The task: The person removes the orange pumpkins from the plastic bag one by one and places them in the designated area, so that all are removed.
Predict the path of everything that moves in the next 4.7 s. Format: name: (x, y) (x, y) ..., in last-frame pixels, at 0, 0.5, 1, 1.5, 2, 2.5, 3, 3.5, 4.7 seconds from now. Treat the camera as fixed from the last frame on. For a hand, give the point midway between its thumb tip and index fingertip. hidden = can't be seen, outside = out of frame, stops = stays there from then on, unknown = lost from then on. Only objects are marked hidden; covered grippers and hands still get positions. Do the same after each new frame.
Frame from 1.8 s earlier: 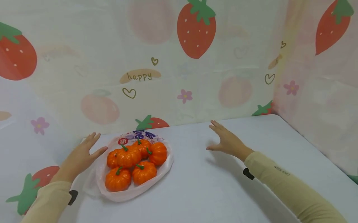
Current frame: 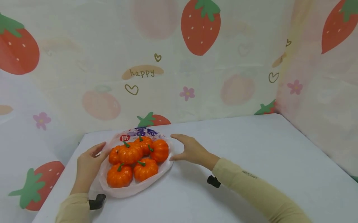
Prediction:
small orange pumpkin: (160, 151) (160, 151) (160, 151) (159, 151) (158, 151) (159, 150) (165, 143) (180, 137) (198, 137)
right hand: (169, 145) (163, 144) (159, 145) (157, 146) (155, 146) (156, 146) (164, 139) (179, 132) (197, 131)

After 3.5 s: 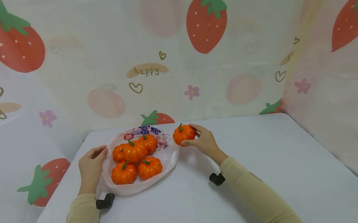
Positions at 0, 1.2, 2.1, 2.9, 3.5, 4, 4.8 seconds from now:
small orange pumpkin: (184, 136) (203, 136) (205, 140) stops
right hand: (183, 131) (201, 131) (204, 135) (208, 133) (179, 135) (159, 138) (139, 142)

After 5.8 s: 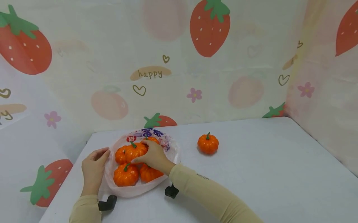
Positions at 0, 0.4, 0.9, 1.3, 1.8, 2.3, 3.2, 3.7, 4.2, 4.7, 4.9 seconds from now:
small orange pumpkin: (136, 153) (136, 153) (139, 150) (147, 147) (166, 142) (178, 143) (201, 143) (214, 144) (226, 142) (234, 139) (235, 139)
right hand: (137, 147) (138, 148) (141, 144) (149, 141) (166, 139) (177, 139) (198, 140) (212, 140) (222, 138) (230, 136) (231, 135)

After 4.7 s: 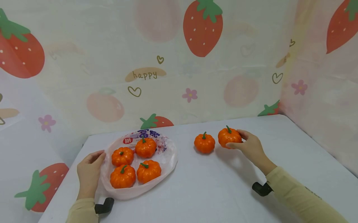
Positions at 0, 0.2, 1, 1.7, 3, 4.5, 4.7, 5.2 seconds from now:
right hand: (226, 134) (227, 134) (232, 134) (230, 135) (230, 135) (175, 141) (169, 144) (157, 149)

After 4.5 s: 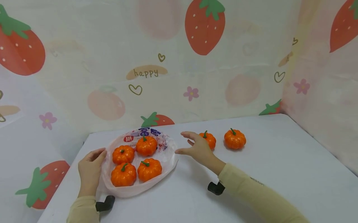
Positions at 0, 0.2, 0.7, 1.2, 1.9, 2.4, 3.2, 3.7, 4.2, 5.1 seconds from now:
small orange pumpkin: (149, 170) (149, 170) (149, 170) (149, 170) (149, 170) (149, 170) (158, 160) (176, 158) (195, 158) (224, 155)
right hand: (176, 140) (170, 142) (158, 148) (148, 157) (147, 162) (149, 163) (156, 153) (174, 152) (192, 151) (219, 149)

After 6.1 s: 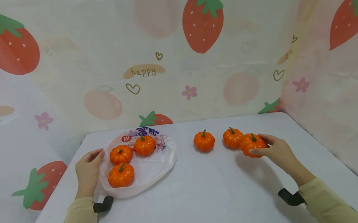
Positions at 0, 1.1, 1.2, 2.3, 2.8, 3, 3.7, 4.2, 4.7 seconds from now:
small orange pumpkin: (253, 146) (263, 133) (263, 133) (261, 134) stops
right hand: (246, 139) (257, 128) (257, 127) (257, 130) (256, 126) (248, 124) (198, 133) (173, 141) (153, 150)

